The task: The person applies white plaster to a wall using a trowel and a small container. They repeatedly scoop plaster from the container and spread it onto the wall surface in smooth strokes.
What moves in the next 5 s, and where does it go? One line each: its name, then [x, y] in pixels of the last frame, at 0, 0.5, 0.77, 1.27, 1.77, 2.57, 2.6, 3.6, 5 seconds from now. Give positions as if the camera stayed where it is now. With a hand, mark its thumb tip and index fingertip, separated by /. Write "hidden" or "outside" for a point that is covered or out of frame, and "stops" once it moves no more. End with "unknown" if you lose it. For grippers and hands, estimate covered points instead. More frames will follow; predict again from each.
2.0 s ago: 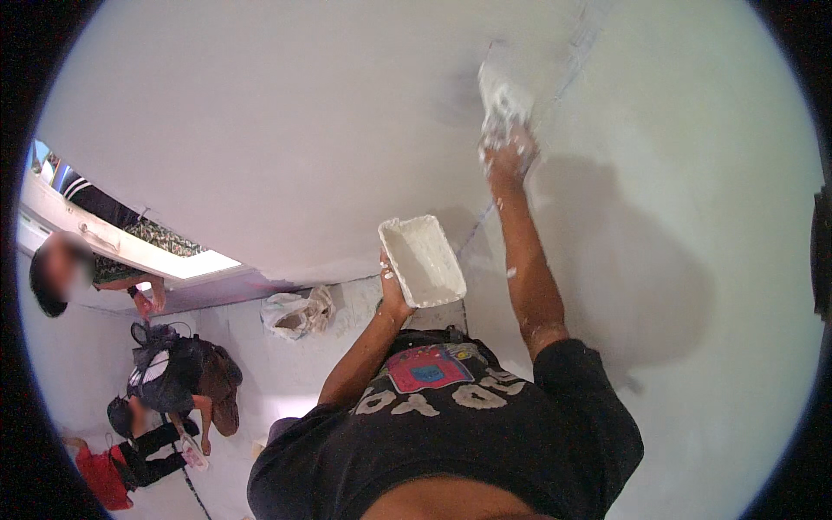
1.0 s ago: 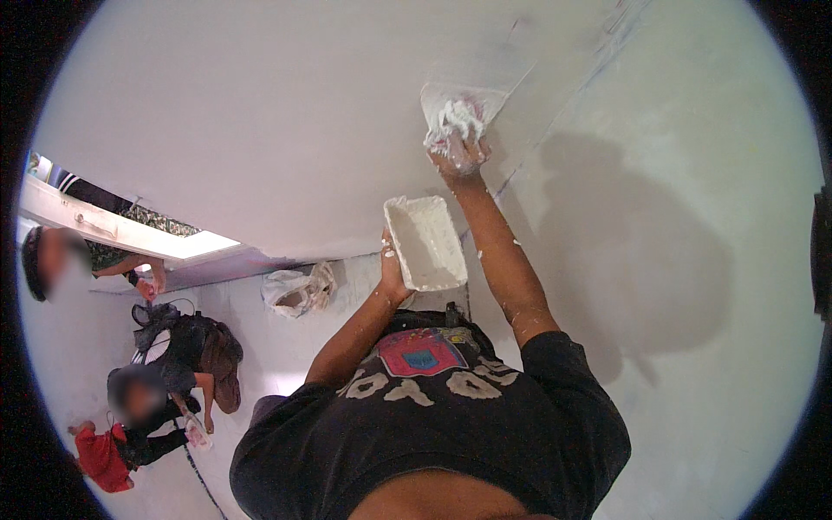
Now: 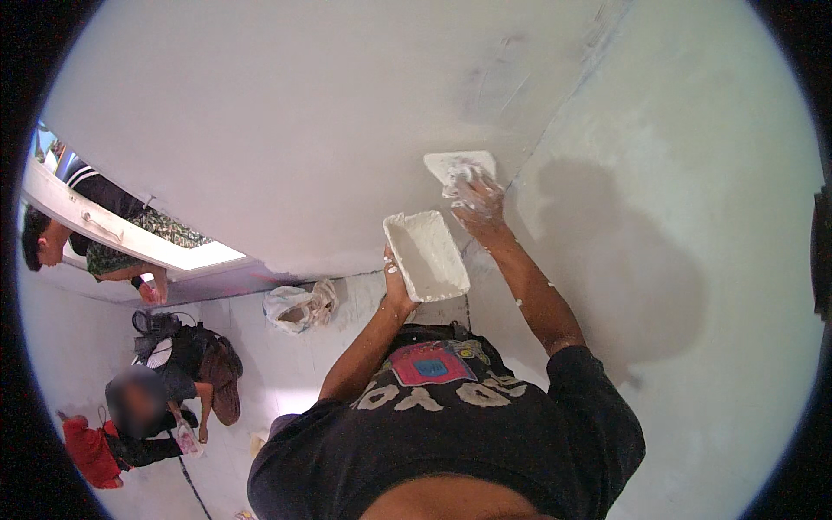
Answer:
plaster-covered trowel: [462, 170] [518, 80] [495, 160] [505, 50] [462, 112] [454, 155] [463, 144] [492, 89] [440, 172]
right hand: [454, 198]/[454, 172] [507, 113]/[511, 99] [486, 170]/[493, 158] [465, 79]/[486, 67] [445, 143]/[451, 129] [440, 180]/[442, 160] [454, 170]/[458, 151] [465, 115]/[477, 104] [434, 199]/[433, 177]

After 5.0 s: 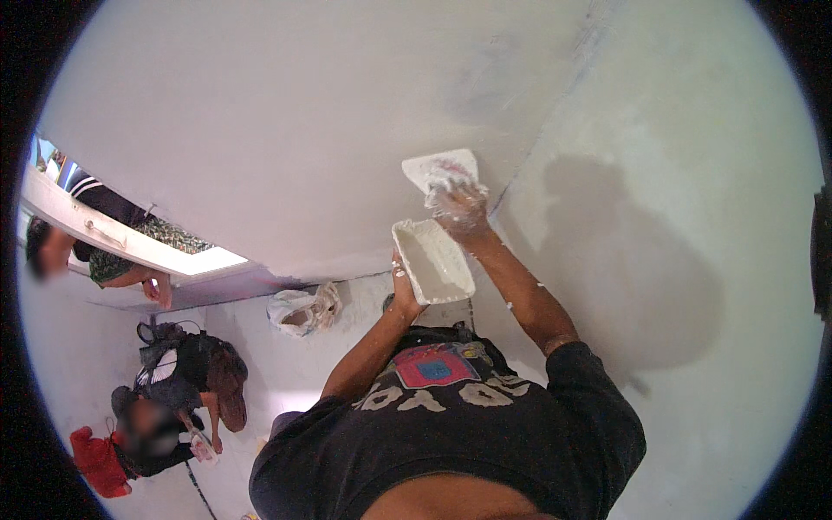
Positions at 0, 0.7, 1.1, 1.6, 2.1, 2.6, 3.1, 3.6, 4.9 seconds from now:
plaster-covered trowel: [443, 173] [506, 134] [494, 94] [497, 136] [434, 126] [539, 83] [494, 59] [464, 125] [497, 57]
right hand: [437, 200]/[436, 179] [478, 167]/[487, 150] [454, 124]/[472, 111] [487, 159]/[502, 138] [421, 165]/[422, 151] [508, 113]/[523, 98] [459, 100]/[477, 83] [448, 166]/[452, 140] [466, 88]/[479, 72]

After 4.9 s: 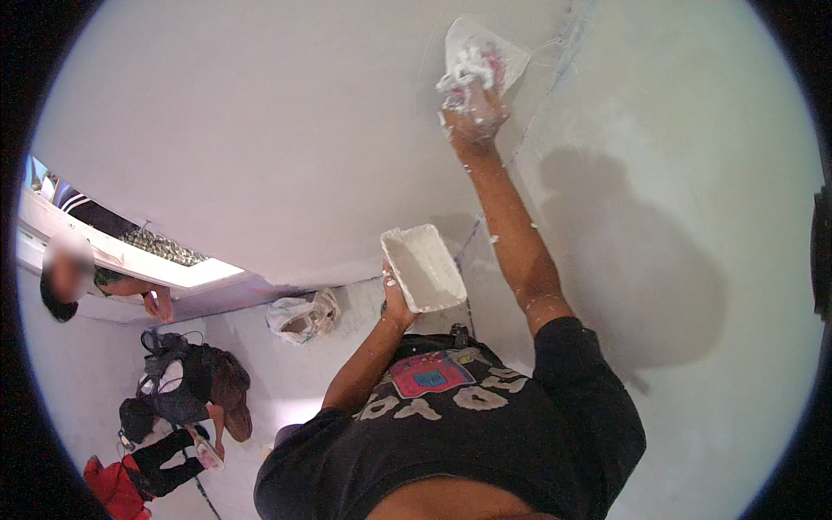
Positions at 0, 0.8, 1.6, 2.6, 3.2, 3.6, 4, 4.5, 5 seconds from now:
white rectangular plaster container: [424, 269] [429, 259] [459, 257] [451, 252] [450, 250] [450, 248] [444, 252] stops
plaster-covered trowel: [481, 58] [462, 223] [468, 244] [519, 96] [502, 156] [534, 39] [515, 147] [517, 59] [465, 136]
left hand: [391, 256]/[422, 245] [395, 245]/[425, 231] [416, 236]/[456, 225] [415, 244]/[445, 229] [421, 244]/[441, 230] [411, 242]/[439, 228] [409, 244]/[436, 231] stops
right hand: [450, 92]/[463, 75] [474, 243]/[486, 209] [473, 250]/[477, 232] [492, 138]/[509, 111] [486, 180]/[496, 155] [495, 87]/[511, 62] [503, 175]/[512, 150] [475, 99]/[502, 68] [445, 171]/[458, 138]

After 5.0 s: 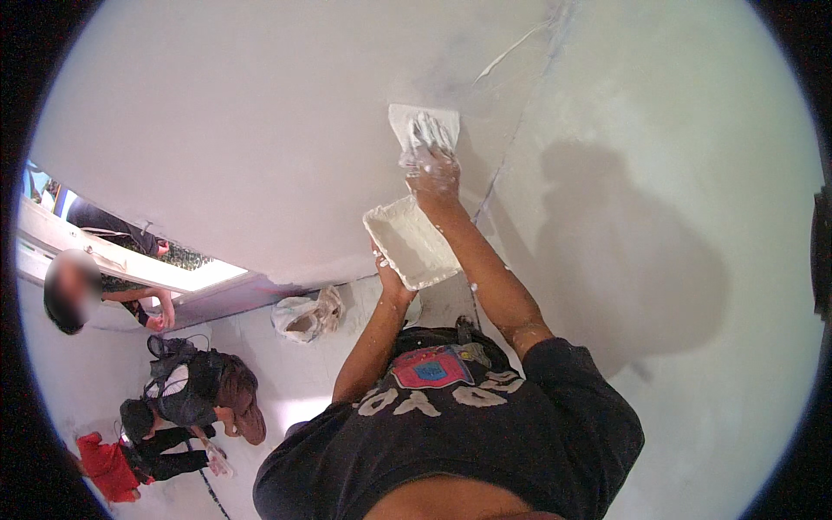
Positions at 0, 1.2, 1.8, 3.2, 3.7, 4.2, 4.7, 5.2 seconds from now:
plaster-covered trowel: [425, 129] [476, 58] [426, 123] [449, 51] [425, 122] [477, 10] [491, 111] [447, 66]
right hand: [409, 164]/[417, 131] [440, 105]/[460, 77] [416, 153]/[419, 124] [411, 97]/[433, 65] [408, 155]/[410, 133] [442, 73]/[446, 51] [477, 143]/[487, 123] [415, 82]/[430, 63]

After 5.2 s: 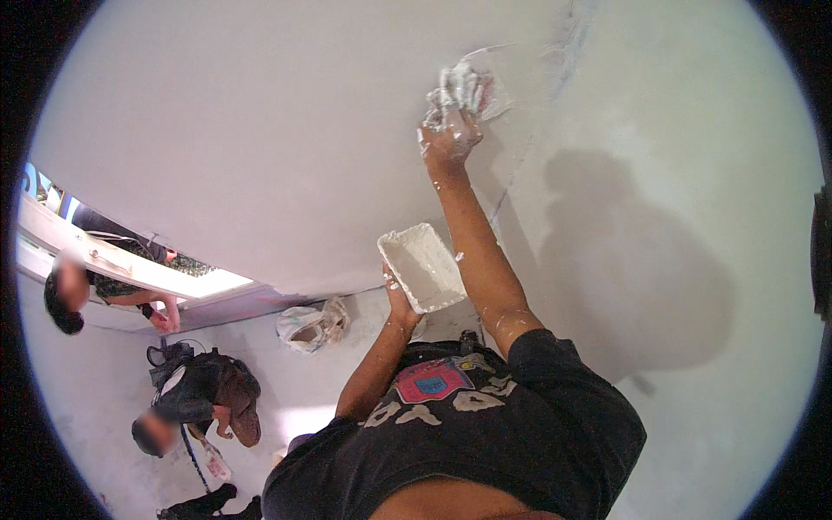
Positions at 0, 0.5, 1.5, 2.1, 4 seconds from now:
white rectangular plaster container: [421, 268] [427, 261] [444, 246] [439, 242] [431, 270]
plaster-covered trowel: [473, 87] [450, 124] [521, 82] [456, 133] [471, 88]
left hand: [389, 259]/[416, 245] [394, 252]/[421, 239] [401, 232]/[442, 219] [399, 234]/[433, 221] [394, 260]/[420, 248]
right hand: [439, 101]/[456, 82] [427, 161]/[436, 137] [491, 140]/[505, 109] [450, 176]/[454, 162] [443, 126]/[456, 96]

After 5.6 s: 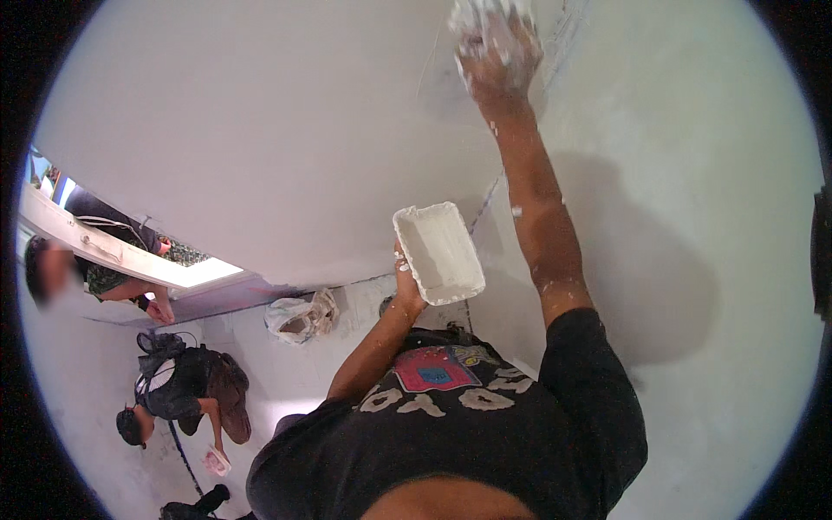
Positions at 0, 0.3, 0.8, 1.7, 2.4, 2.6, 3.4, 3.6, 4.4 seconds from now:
white rectangular plaster container: [439, 253] [438, 250] [434, 262] [461, 265] [465, 249] [464, 244] [436, 233] [440, 228] [433, 230]
plaster-covered trowel: [487, 13] [445, 68] [535, 41] hidden [498, 242] [529, 206] [504, 83] [489, 120] [532, 103]
left hand: [402, 236]/[434, 227] [400, 238]/[429, 228] [398, 253]/[429, 243] [442, 232]/[472, 236] [450, 225]/[483, 226] [435, 215]/[470, 219] [408, 204]/[447, 206] [408, 204]/[446, 206] [399, 212]/[432, 209]
right hand: [455, 57]/[469, 23] [441, 111]/[440, 88] [508, 91]/[527, 69] [476, 290]/[490, 262] [527, 251]/[530, 232] [545, 231]/[547, 215] [472, 112]/[488, 93] [472, 160]/[481, 140] [509, 132]/[521, 120]

